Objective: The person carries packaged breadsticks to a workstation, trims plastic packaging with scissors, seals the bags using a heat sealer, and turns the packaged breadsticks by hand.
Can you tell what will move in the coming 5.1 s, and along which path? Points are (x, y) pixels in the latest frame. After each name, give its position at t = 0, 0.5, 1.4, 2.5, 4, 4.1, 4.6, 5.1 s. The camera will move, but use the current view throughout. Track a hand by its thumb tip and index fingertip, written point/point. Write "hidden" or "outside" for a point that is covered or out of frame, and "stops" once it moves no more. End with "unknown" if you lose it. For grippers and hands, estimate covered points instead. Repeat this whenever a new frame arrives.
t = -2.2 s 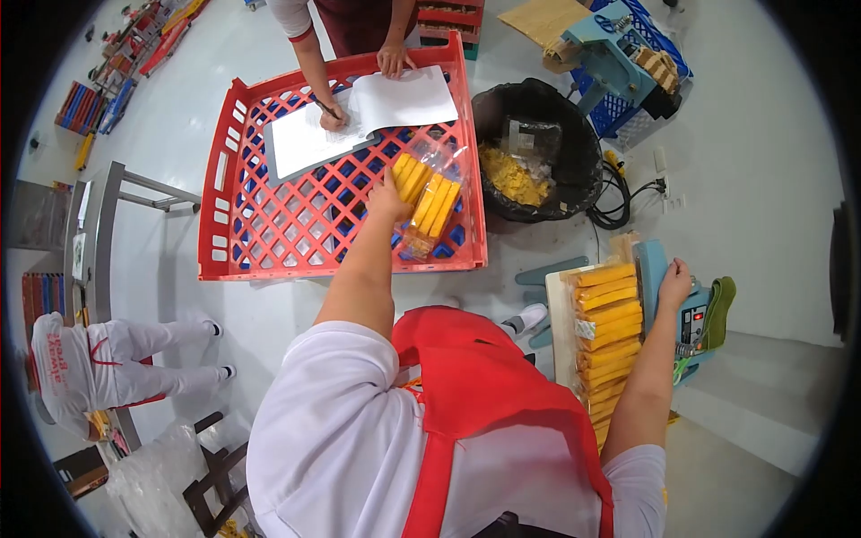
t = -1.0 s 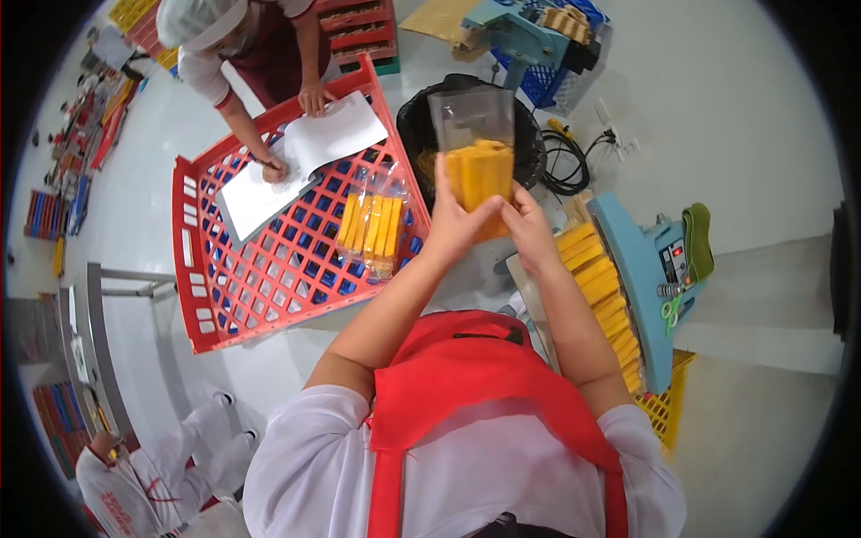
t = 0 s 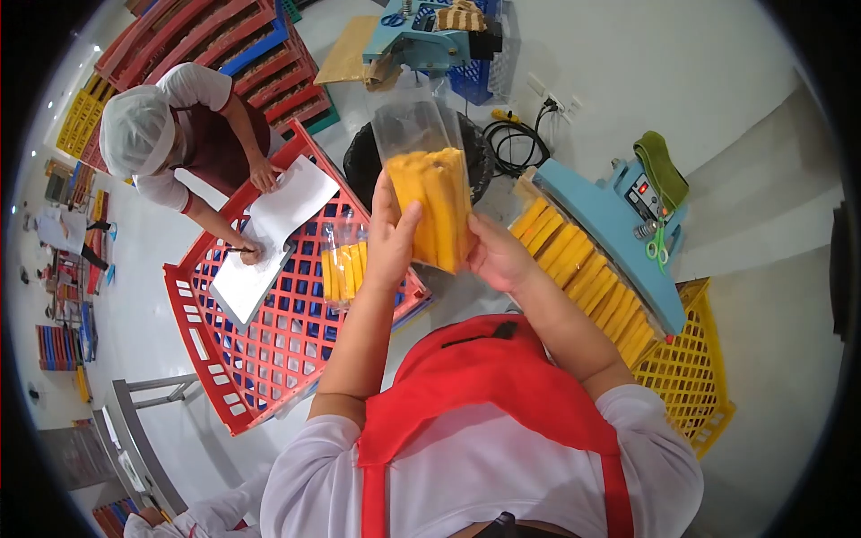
clear bag of yellow breadsticks: (429, 199) (448, 190) (458, 175) (439, 145) (560, 253) (559, 253) (571, 254) (556, 243)
single yellow breadstick: hidden hidden hidden hidden (583, 266) (585, 266) (661, 323) (577, 259)
left hand: (429, 210)/(385, 160) (470, 244)/(416, 158) (417, 179)/(458, 172) (390, 127)/(401, 110) (533, 233)/(514, 192) (546, 243)/(548, 207) (578, 225)/(577, 220) (568, 245)/(579, 264)
right hand: (471, 215)/(446, 210) (496, 223)/(503, 177) (446, 104)/(463, 108) (508, 190)/(501, 167) (613, 287)/(609, 294) (615, 287)/(612, 296) (689, 342)/(686, 331) (647, 245)/(645, 228)

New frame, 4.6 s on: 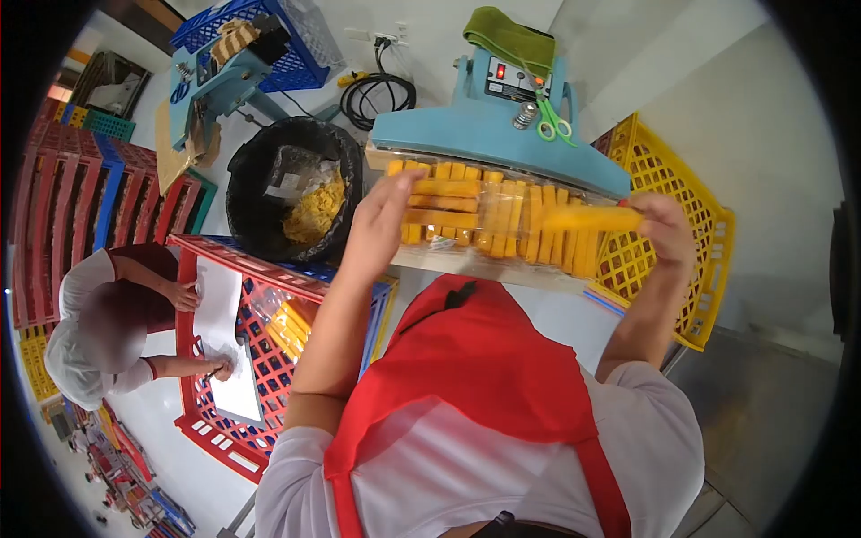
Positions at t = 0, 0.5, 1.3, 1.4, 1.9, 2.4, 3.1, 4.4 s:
single yellow breadstick: (592, 218) (432, 234) (280, 222) (279, 220) (242, 244) (229, 273) (228, 283) (234, 269)
green-handled scissors: (550, 120) (550, 120) (541, 111) (538, 107) (431, 147) (278, 227) (272, 235) (268, 244)
left hand: (416, 190)/(420, 176) (407, 232)/(442, 232) (269, 232)/(293, 212) (269, 229)/(292, 210) (228, 253)/(253, 237) (218, 278)/(240, 265) (216, 291)/(237, 273) (241, 284)/(227, 272)
right hand: (638, 224)/(628, 210) (519, 149)/(508, 129) (550, 126)/(547, 111) (544, 125)/(542, 107) (433, 164)/(412, 110) (312, 246)/(288, 209) (295, 247)/(274, 221) (281, 273)/(276, 255)

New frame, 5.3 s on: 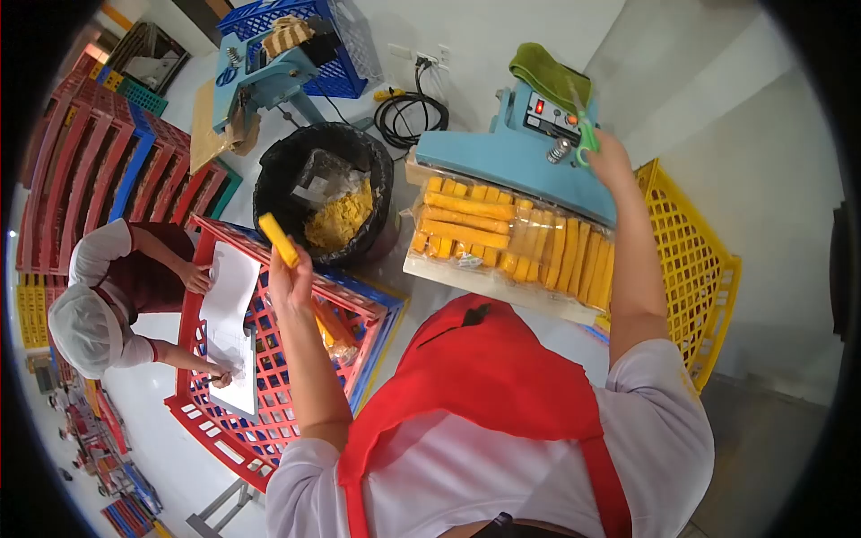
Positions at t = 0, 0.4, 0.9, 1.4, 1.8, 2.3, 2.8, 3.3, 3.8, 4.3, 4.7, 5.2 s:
clear bag of yellow breadsticks: (474, 219) (474, 219) (474, 219) (471, 222) (466, 220) (479, 232) (453, 208) (300, 290) (283, 280) (343, 305) (299, 281) (316, 275)
single yellow breadstick: (280, 241) (393, 169) (532, 198) (564, 239) (530, 233) hidden hidden hidden hidden hidden hidden hidden
green-handled scissors: (585, 130) (571, 137) (578, 154) stops
left hand: (272, 248)/(280, 237) (379, 198)/(363, 166) (453, 205)/(449, 161) (416, 193)/(415, 177) (428, 201)/(429, 184) (451, 213)/(441, 188) (436, 249)/(412, 185) (292, 290)/(273, 268) (273, 296)/(253, 273) (361, 314)/(292, 284) (321, 315)/(258, 262) (273, 269)/(311, 240)
right hand: (584, 150)/(583, 127) (580, 152)/(579, 139) (582, 212)/(584, 185) (597, 255)/(600, 240) (569, 248)/(572, 230) (524, 245)/(524, 246) (541, 198)/(528, 196) (292, 279)/(278, 243) (298, 254)/(286, 272) (309, 237)/(282, 272) (335, 239)/(306, 273) (282, 210)/(274, 229)

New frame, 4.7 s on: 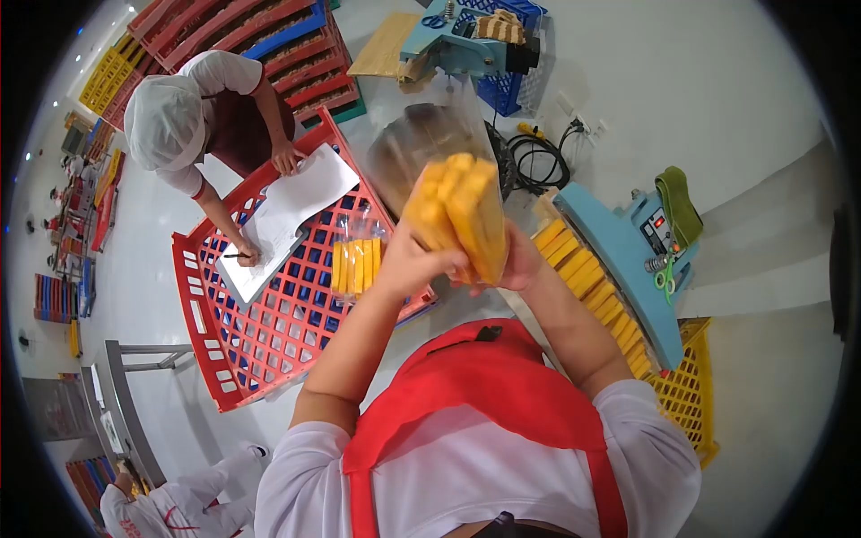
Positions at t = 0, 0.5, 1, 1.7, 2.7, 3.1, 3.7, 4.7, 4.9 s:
clear bag of yellow breadsticks: (457, 215) (478, 221) (461, 225) (421, 284) (336, 330) (329, 326) (318, 325) stops
clear bag of yellow breadsticks: (367, 265) (367, 265) (367, 265) (367, 265) (367, 265) (367, 265) (360, 259) (399, 241) (387, 237)
left hand: (469, 252)/(433, 175) (441, 190)/(485, 193) (435, 201)/(473, 201) (398, 241)/(447, 258) (324, 330)/(334, 332) (319, 288)/(319, 290) (370, 271)/(332, 246) (422, 272)/(383, 219) (412, 275)/(397, 237)
right hand: (498, 208)/(456, 215) (474, 155)/(450, 164) (455, 177)/(438, 193) (490, 182)/(479, 173) (404, 341)/(393, 333) (439, 284)/(448, 293) (448, 244)/(451, 205) (417, 266)/(408, 198) (415, 271)/(408, 204)

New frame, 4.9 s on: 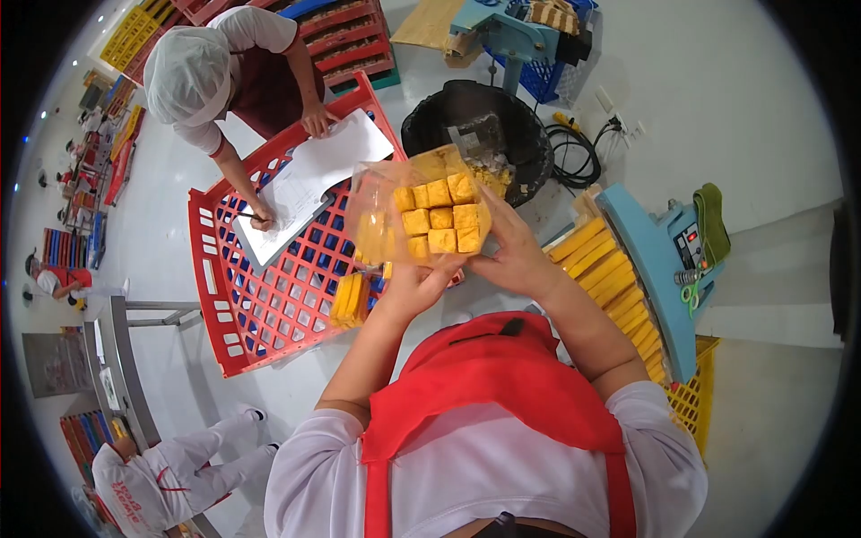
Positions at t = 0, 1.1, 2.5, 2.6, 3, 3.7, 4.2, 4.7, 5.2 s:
clear bag of yellow breadsticks: (437, 215) (469, 255) (445, 247) (449, 248) (456, 247) (465, 261) (459, 276) (474, 279) (477, 284)
left hand: (459, 259)/(447, 216) (438, 241)/(471, 221) (383, 198)/(423, 205) (390, 199)/(424, 208) (397, 207)/(426, 215) (406, 223)/(426, 225) (402, 236)/(422, 238) (409, 243)/(432, 244) (414, 256)/(436, 256)
right hand: (464, 255)/(469, 184) (556, 188)/(552, 168) (518, 299)/(506, 240) (522, 300)/(511, 241) (515, 287)/(516, 220) (525, 280)/(519, 239) (514, 301)/(509, 254) (528, 307)/(530, 261) (542, 304)/(534, 269)

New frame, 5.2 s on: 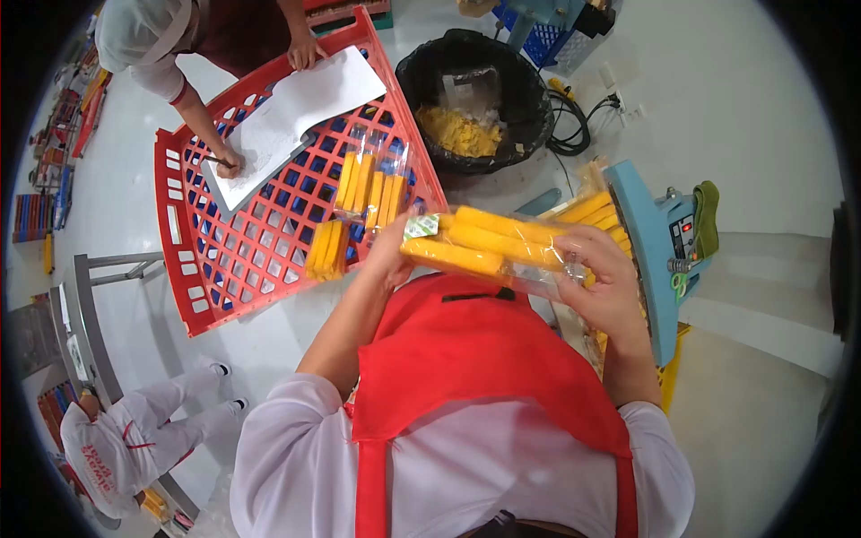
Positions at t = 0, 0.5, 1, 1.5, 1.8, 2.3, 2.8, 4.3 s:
clear bag of yellow breadsticks: (487, 246) (488, 251) (507, 257) (498, 249) (500, 249) (503, 260) (494, 265) (534, 249)
left hand: (415, 208)/(437, 209) (436, 217)/(454, 218) (424, 215)/(443, 221) (418, 211)/(441, 216) (417, 215)/(437, 204) (409, 213)/(436, 202) (445, 221)/(460, 194) (539, 269)/(542, 174)
right hand: (569, 279)/(567, 241) (554, 282)/(551, 247) (579, 286)/(587, 253) (582, 286)/(585, 258) (583, 290)/(589, 258) (578, 304)/(584, 274) (559, 308)/(560, 272) (604, 187)/(606, 172)

